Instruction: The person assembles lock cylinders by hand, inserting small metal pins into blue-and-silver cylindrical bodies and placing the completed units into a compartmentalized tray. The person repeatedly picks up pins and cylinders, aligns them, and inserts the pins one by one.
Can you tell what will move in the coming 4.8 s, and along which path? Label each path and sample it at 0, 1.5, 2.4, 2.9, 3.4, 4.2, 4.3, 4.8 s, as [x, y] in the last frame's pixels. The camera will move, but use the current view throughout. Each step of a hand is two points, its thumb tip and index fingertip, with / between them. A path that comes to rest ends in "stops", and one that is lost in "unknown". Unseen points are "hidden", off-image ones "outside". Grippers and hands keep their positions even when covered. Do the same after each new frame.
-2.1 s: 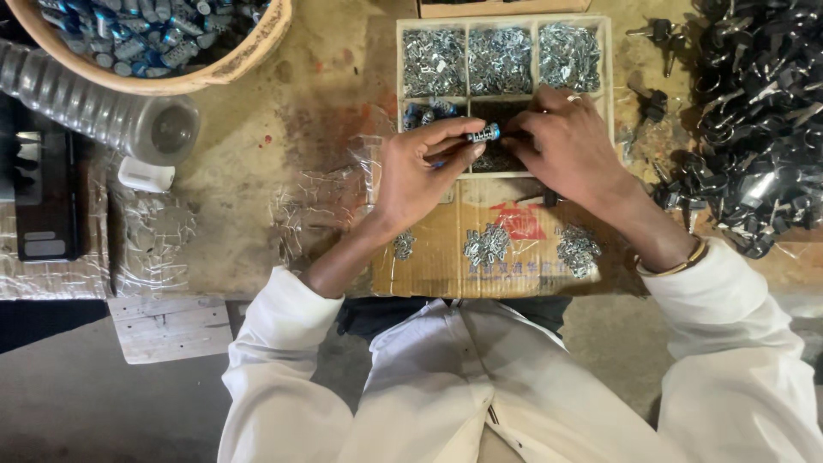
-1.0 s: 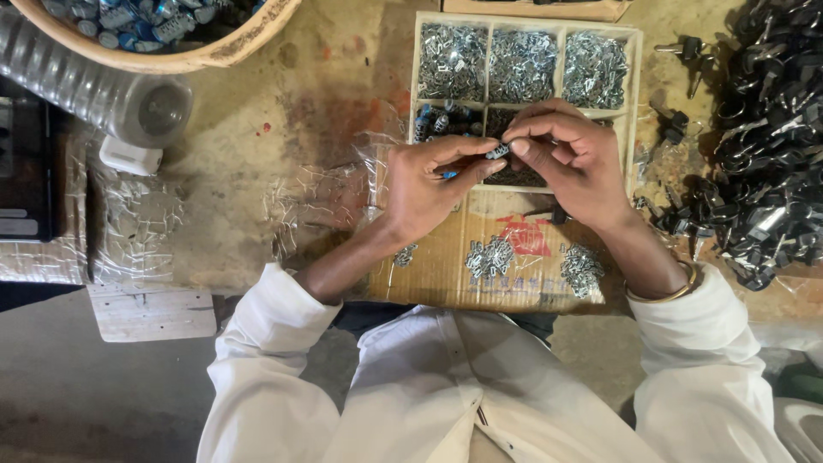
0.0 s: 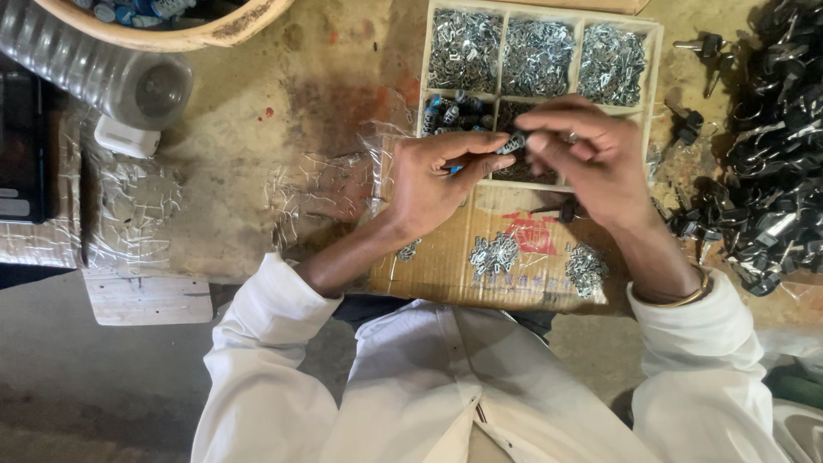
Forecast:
right hand: [536, 136]/[529, 121] [516, 154]/[513, 140] [524, 132]/[522, 127] [532, 138]/[535, 125] [536, 135]/[540, 125] [543, 141]/[522, 124] [555, 136]/[530, 116] [567, 230]/[568, 210]

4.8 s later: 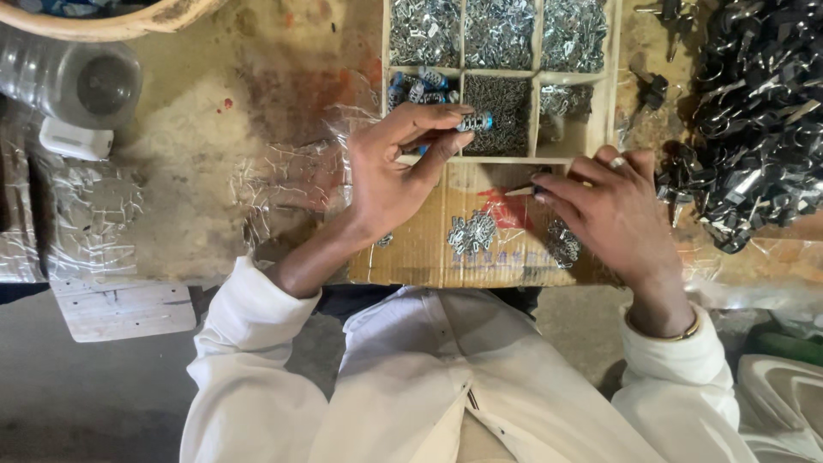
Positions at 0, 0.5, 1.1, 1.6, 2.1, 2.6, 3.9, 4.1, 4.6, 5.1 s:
blue-and-silver lock cylinder: [475, 123] [364, 220] [401, 272] [416, 271] [424, 266] [398, 272] [450, 276] stops
left hand: [460, 135]/[455, 117] [360, 238]/[341, 217] [400, 285]/[391, 271] [413, 286]/[406, 268] [416, 282]/[409, 270] [397, 285]/[389, 270] [438, 289]/[436, 272] [434, 286]/[432, 270] [441, 287]/[435, 269] [441, 284]/[437, 272]
right hand: [544, 204]/[544, 183] [413, 264]/[407, 224] [445, 286]/[437, 265] [454, 282]/[445, 270] [433, 274]/[436, 255] [438, 294]/[427, 274] [468, 285]/[467, 263] [470, 291]/[479, 263] [473, 292]/[476, 282] [461, 284]/[474, 263]

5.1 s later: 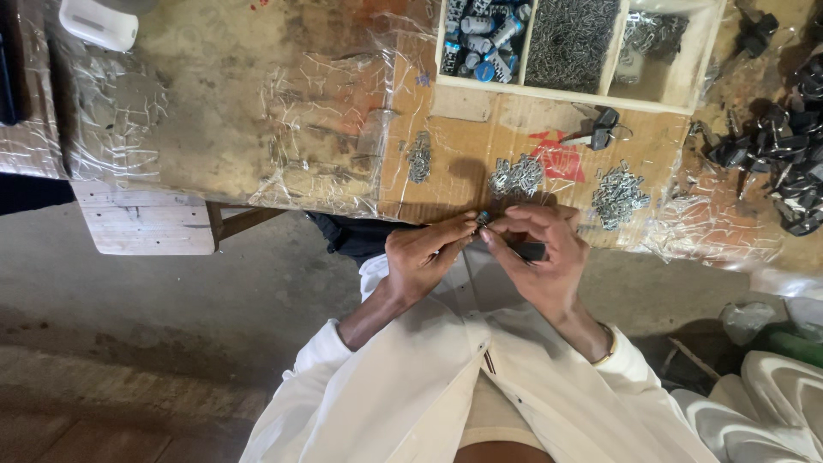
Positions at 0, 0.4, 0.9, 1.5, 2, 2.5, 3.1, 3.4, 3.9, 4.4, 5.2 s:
blue-and-silver lock cylinder: [480, 221] [471, 222] [474, 221] [482, 221] [471, 222] [477, 223] [479, 222] [480, 224] [477, 223] [481, 222] [496, 242]
left hand: [469, 234]/[467, 220] [460, 234]/[459, 218] [466, 236]/[462, 217] [469, 235]/[470, 223] [458, 236]/[459, 218] [471, 236]/[464, 220] [466, 233]/[467, 225] [474, 236]/[467, 222] [474, 239]/[464, 219] [475, 236]/[466, 219] [477, 250]/[483, 243]
right hand: [491, 236]/[510, 215] [498, 241]/[505, 217] [502, 247]/[508, 242] [492, 240]/[505, 221] [503, 253]/[499, 245] [494, 234]/[496, 224] [488, 246]/[489, 235] [567, 203]/[589, 180] [523, 252]/[525, 244] [506, 232]/[507, 215] [490, 258]/[504, 237]

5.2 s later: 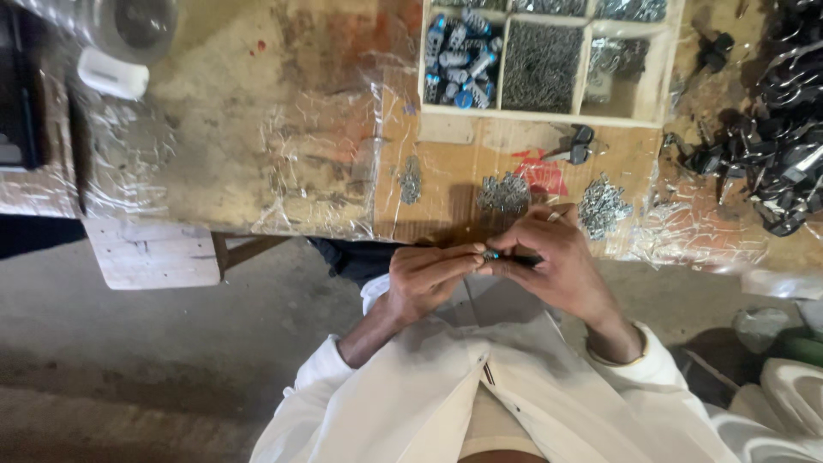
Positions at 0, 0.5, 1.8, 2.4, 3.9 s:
blue-and-silver lock cylinder: [490, 256] [473, 245] hidden hidden hidden
black-headed key: [577, 147] [574, 172] hidden hidden hidden
black-headed key: hidden hidden hidden [714, 168] [575, 147]
left hand: [472, 265]/[476, 257] [466, 247]/[471, 233] [497, 265]/[484, 240] [479, 226]/[481, 216] [499, 71]/[485, 55]
right hand: [486, 272]/[497, 251] [570, 182]/[585, 165] outside [709, 162]/[738, 139] [574, 163]/[571, 157]

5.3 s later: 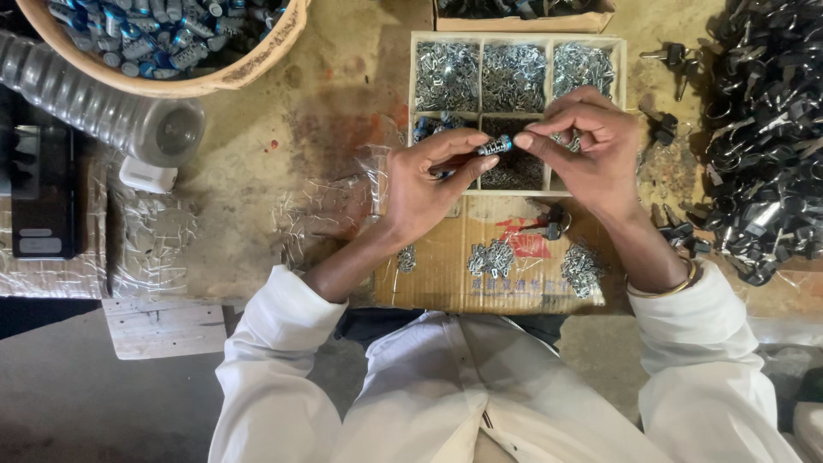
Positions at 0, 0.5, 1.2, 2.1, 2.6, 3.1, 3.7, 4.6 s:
right hand: [521, 141]/[526, 132] [517, 149]/[518, 138] [510, 154]/[508, 138] [505, 153]/[501, 141] [508, 154]/[505, 143] [509, 154]/[507, 145] stops

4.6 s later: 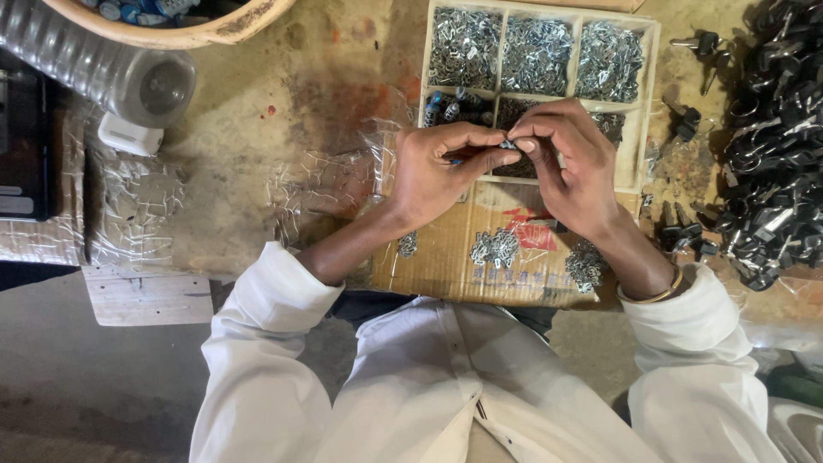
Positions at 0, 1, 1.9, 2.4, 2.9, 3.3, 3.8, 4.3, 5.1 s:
right hand: [525, 133]/[521, 128] [530, 147]/[535, 135] [524, 143]/[520, 129] [531, 137]/[539, 127] [524, 142]/[520, 128] [526, 142]/[516, 129] [536, 125]/[540, 122] [527, 136]/[520, 122] [563, 218]/[567, 206]

